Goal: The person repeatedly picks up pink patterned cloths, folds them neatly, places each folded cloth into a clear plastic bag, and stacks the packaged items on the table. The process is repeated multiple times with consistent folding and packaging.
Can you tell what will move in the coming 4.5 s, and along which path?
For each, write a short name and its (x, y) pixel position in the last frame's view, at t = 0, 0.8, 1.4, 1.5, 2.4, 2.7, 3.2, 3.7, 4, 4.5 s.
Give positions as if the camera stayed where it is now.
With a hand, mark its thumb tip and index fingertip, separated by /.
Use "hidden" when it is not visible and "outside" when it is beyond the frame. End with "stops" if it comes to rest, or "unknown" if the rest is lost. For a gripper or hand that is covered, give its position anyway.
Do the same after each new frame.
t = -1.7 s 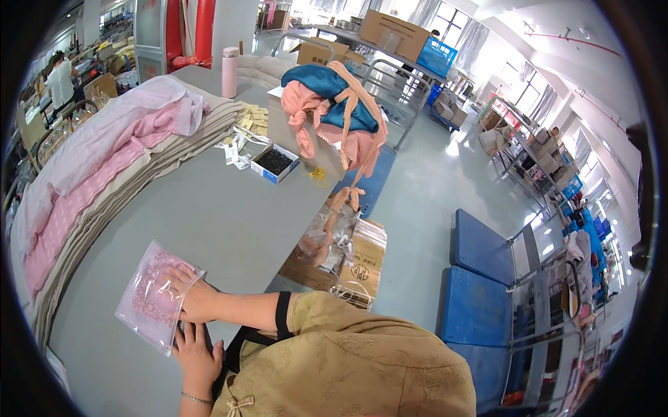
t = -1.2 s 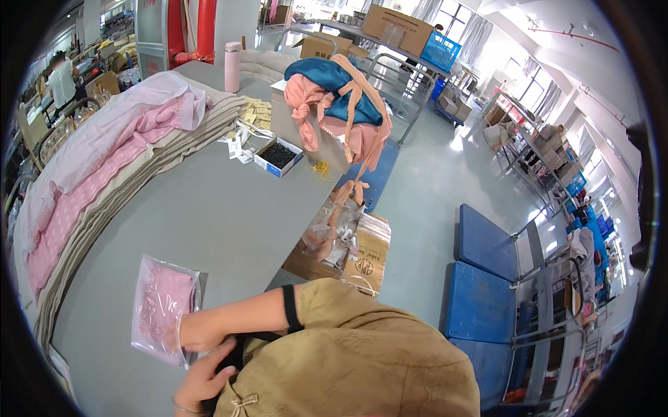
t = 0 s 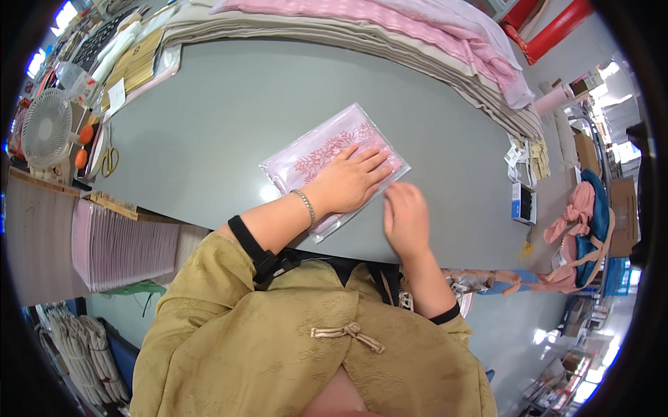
pink cloth in clear plastic bag: (334, 170) (327, 155) (325, 151) (323, 150) (332, 158) (332, 158) (324, 156) (325, 157) (323, 152) (324, 161)
left hand: (374, 183)/(388, 164) (302, 202)/(311, 172) (291, 191)/(296, 162) (291, 188)/(295, 160) (316, 201)/(299, 165) (308, 203)/(298, 164) (306, 203)/(293, 169) (334, 177)/(338, 150) unknown
right hand: (383, 205)/(385, 191) (383, 175)/(394, 164) (371, 176)/(388, 158) (369, 178)/(387, 156) (520, 369)/(451, 369) outside (462, 178)/(408, 166) (378, 202)/(373, 197) (319, 226)/(318, 220) (392, 178)/(396, 176)

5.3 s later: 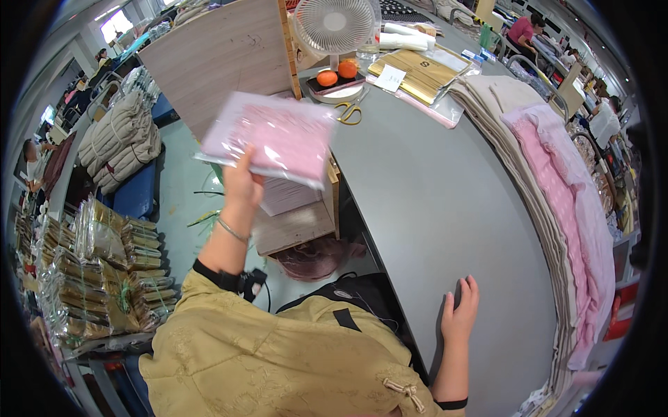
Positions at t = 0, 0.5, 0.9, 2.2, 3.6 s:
pink cloth in clear plastic bag: (271, 139) (239, 91) (259, 114) hidden hidden
pink polka-dot cloth with floral border: (574, 203) (574, 203) (574, 203) (592, 226) (508, 259)
left hand: (253, 149)/(251, 139) (243, 115)/(239, 104) (264, 129)/(269, 120) (582, 152)/(585, 158) (447, 190)/(448, 194)
right hand: (448, 295)/(461, 280) (447, 299)/(458, 285) (445, 301)/(456, 285) (586, 304)/(593, 295) (546, 336)/(550, 340)

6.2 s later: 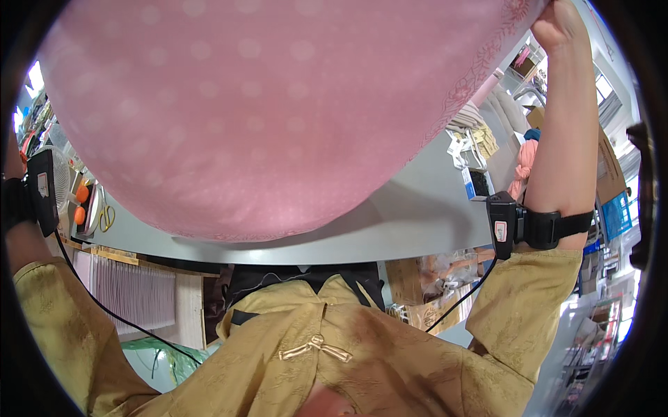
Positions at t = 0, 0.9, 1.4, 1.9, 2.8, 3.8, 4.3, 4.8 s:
pink polka-dot cloth with floral border: (282, 109) (301, 96) (297, 118) (309, 58) (303, 188) (301, 190) (322, 189) (347, 194)
right hand: outside outside (468, 36)/(461, 28) (588, 81)/(585, 62) (412, 165)/(416, 142) (368, 179)/(373, 160) (409, 190)/(420, 192) (403, 167)/(412, 143)

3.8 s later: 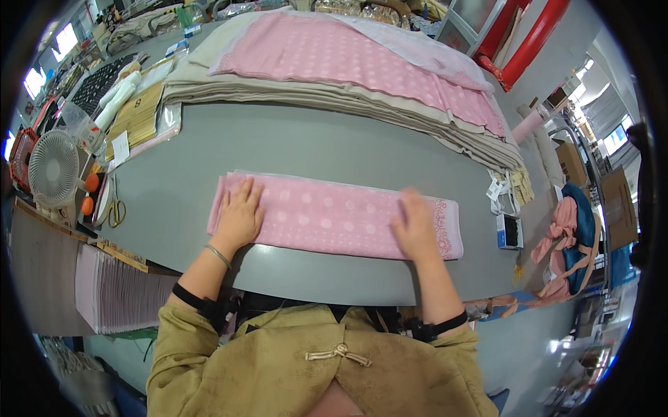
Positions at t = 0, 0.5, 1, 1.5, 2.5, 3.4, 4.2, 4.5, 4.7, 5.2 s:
pink polka-dot cloth with floral border: (334, 217) (354, 218) (382, 230) (352, 224) (366, 211) (389, 203) stops
left hand: (253, 203)/(245, 182) (279, 197)/(278, 192) (335, 240)/(339, 207) (319, 210)/(311, 215) (356, 231)/(350, 202) (203, 188)/(194, 172) (198, 196)/(189, 175) (201, 192)/(192, 173) (204, 189)/(195, 171) (202, 179)/(191, 167)
right hand: (405, 215)/(414, 195) (442, 229)/(452, 232) (446, 213)/(459, 186) (388, 259)/(387, 231) (369, 222)/(379, 196) (396, 203)/(408, 181) (398, 206)/(413, 183) (399, 206)/(412, 185) (398, 204)/(411, 182) (397, 187)/(412, 170)

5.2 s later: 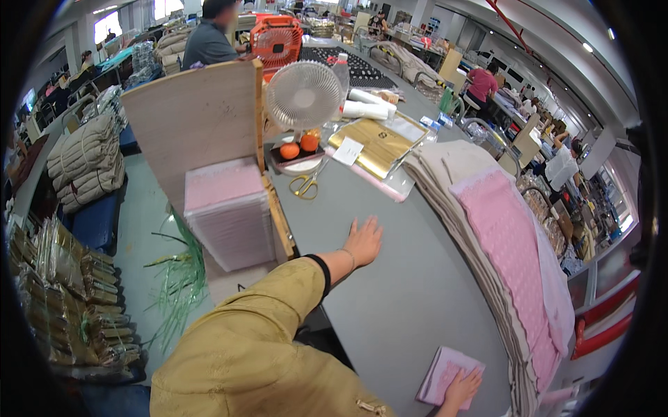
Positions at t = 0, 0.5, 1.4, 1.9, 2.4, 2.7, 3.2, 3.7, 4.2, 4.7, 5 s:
bundle of translucent plastic bags: (365, 112) (365, 112) (365, 112) (365, 112) (365, 112) (365, 112) (368, 111) (401, 113) (452, 248) (403, 353) (389, 366)
yellow rubber band: hidden hidden hidden hidden hidden hidden hidden hidden (443, 253) (386, 360) (371, 370)
left hand: (378, 245)/(379, 228) (364, 286)/(367, 268) (345, 313)/(363, 287) (349, 309)/(359, 289) (352, 144)/(351, 131) (346, 119)/(345, 109) (346, 115)/(351, 103) (390, 124)/(377, 113) (435, 254)/(438, 256) (375, 373)/(386, 340) (353, 376)/(372, 343)
right hand: (460, 371)/(477, 368) (465, 366)/(480, 365) (368, 370)/(386, 350) (362, 370)/(379, 351) (362, 379)/(380, 362) (368, 377)/(385, 364) (369, 370)/(388, 357) (362, 378)/(383, 363) (371, 360)/(387, 343) (398, 377)/(403, 377) (353, 401)/(360, 397)

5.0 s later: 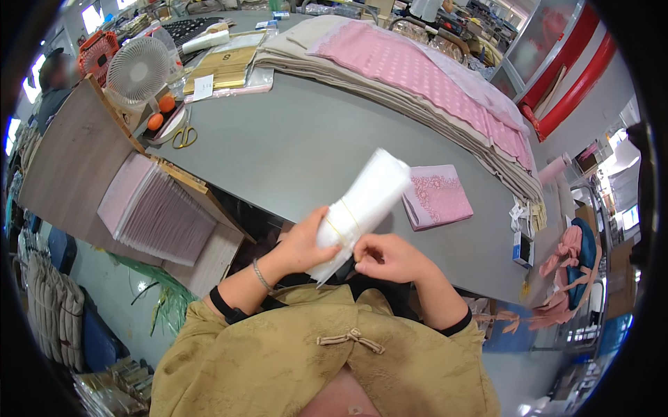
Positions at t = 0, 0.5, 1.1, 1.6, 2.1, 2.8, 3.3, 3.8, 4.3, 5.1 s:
bundle of translucent plastic bags: (357, 214) (354, 245) (329, 213) (352, 206) (363, 196) (358, 189) (353, 189) (315, 178) (313, 155) (304, 163)
yellow rubber band: (343, 227) (403, 217) (522, 289) hidden hidden hidden hidden hidden hidden hidden
left hand: (337, 248)/(327, 207) (314, 270)/(330, 231) (289, 230)/(309, 221) (337, 215)/(331, 200) (338, 221)/(337, 180) (354, 245)/(377, 221) (356, 228)/(359, 202) (255, 167)/(278, 170) (275, 152)/(280, 150) (276, 155)/(278, 152)
right hand: (356, 268)/(359, 261) (429, 217)/(417, 214) (511, 267)/(508, 269) (384, 216)/(376, 215) (381, 199)/(365, 199) (382, 203)/(377, 201) (374, 188)/(376, 186) (302, 209)/(297, 196) (304, 193)/(296, 181) (348, 147)/(345, 146)

